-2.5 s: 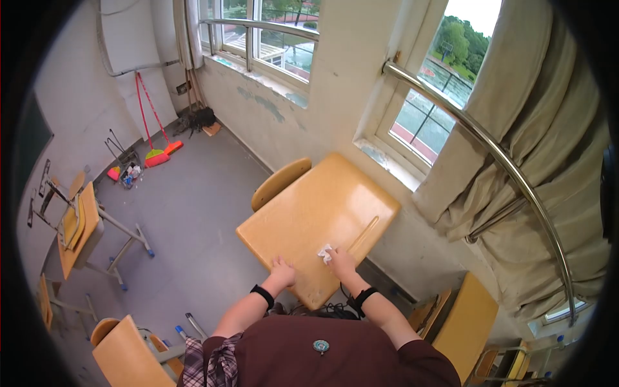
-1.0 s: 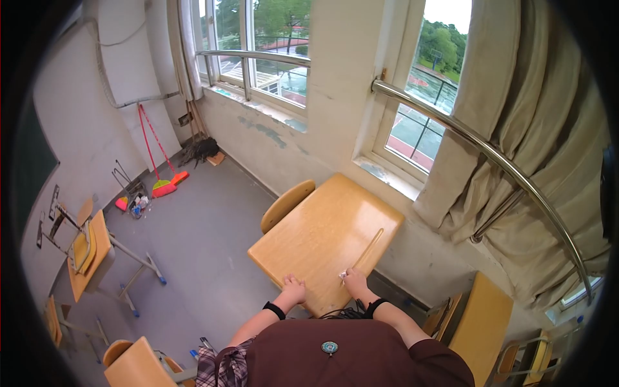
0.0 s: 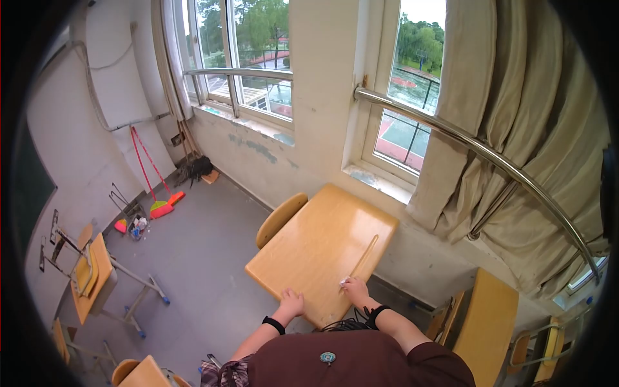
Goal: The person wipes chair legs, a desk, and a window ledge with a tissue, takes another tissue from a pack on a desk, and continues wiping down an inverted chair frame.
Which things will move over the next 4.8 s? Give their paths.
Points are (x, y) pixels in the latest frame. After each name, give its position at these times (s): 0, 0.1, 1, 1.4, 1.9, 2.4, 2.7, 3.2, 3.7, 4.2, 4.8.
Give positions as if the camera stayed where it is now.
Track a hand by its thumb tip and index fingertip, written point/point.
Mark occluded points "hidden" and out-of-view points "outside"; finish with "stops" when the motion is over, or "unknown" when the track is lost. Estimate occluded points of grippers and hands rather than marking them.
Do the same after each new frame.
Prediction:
crumpled white tissue: (343, 283) (343, 283) (334, 288) (318, 304) (227, 310) (184, 263) (169, 212) (167, 173) (207, 144) (238, 123) (262, 126)
left hand: (300, 305)/(300, 292) (301, 304)/(300, 292) (298, 319)/(296, 306) (280, 345)/(277, 337) (226, 356)/(225, 349) (192, 318)/(195, 311) (172, 268)/(175, 262) (155, 216)/(157, 213) (182, 169)/(187, 166) (209, 123)/(212, 120) (232, 94)/(234, 90)
right hand: (346, 289)/(343, 286) (345, 290)/(342, 287) (340, 291)/(338, 289) (323, 305)/(323, 304) (242, 315)/(241, 313) (198, 271)/(197, 269) (178, 223)/(178, 220) (173, 182)/(173, 180) (212, 153)/(214, 150) (241, 131)/(243, 129) (263, 133)/(266, 133)

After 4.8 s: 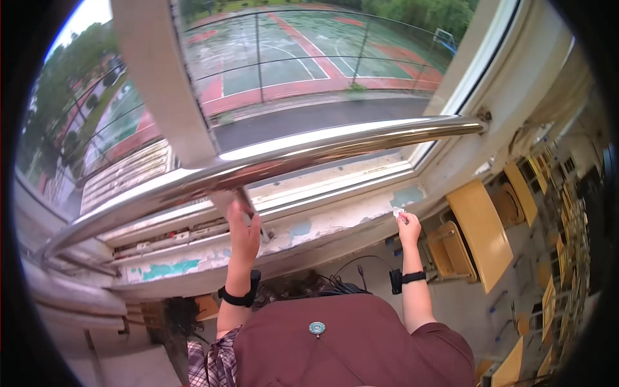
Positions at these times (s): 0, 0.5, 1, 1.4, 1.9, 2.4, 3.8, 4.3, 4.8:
crumpled white tissue: (399, 213) (417, 190) (386, 202) (344, 220) (278, 236) (332, 216) (326, 219) (390, 201) (288, 233)
right hand: (399, 219)/(402, 215) (418, 193)/(419, 191) (388, 203)/(387, 202) (343, 221)/(343, 220) (283, 241)/(281, 239) (334, 220)/(333, 219) (328, 223)/(326, 223) (390, 201)/(390, 200) (293, 237)/(291, 235)

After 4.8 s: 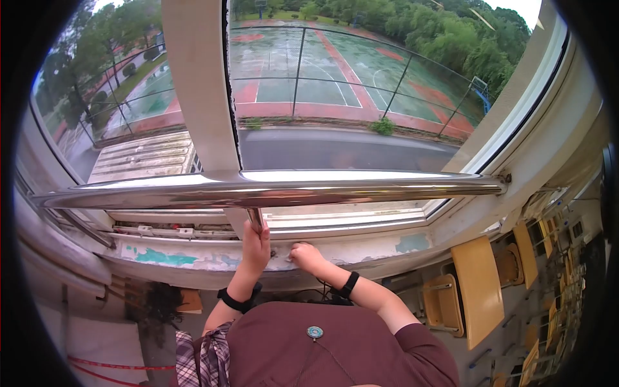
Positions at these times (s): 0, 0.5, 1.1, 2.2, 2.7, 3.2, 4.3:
crumpled white tissue: (290, 255) (351, 250) (374, 241) (421, 243) (409, 249) (376, 256) (304, 266)
right hand: (294, 260)/(293, 258) (354, 251)/(352, 251) (379, 241)/(373, 238) (419, 242)/(421, 240) (408, 252)/(409, 250) (377, 257)/(377, 256) (307, 269)/(306, 267)

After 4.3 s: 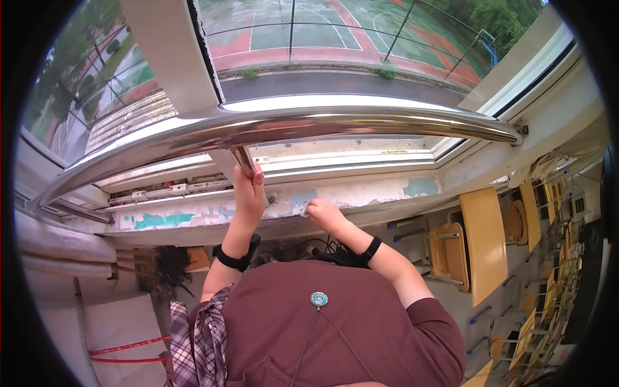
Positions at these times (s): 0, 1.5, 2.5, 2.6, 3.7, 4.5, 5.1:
crumpled white tissue: (306, 212) (322, 196) (309, 205) (293, 208) (397, 188) (319, 198) (407, 192)
right hand: (310, 214)/(308, 213) (327, 199)/(325, 198) (310, 205)/(309, 203) (298, 208)/(298, 207) (396, 188)/(397, 185) (322, 200)/(320, 198) (406, 189)/(406, 187)

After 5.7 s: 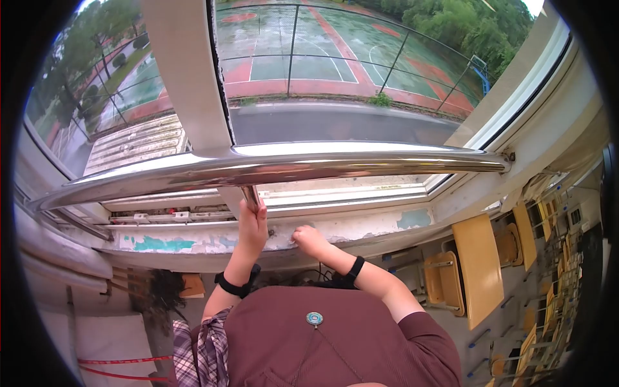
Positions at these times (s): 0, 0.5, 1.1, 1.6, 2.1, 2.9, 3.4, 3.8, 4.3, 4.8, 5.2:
crumpled white tissue: (293, 241) (382, 224) (307, 232) (337, 224) (401, 222) (308, 228) (395, 222) (354, 220) (301, 232) (391, 220) (409, 223)
right hand: (298, 241)/(294, 241) (382, 222)/(382, 220) (310, 231)/(308, 230) (339, 228)/(337, 227) (401, 222)/(402, 221) (311, 230)/(308, 230) (396, 222)/(395, 220) (357, 218)/(356, 216) (304, 234)/(302, 232) (391, 219)/(390, 217) (409, 219)/(410, 218)

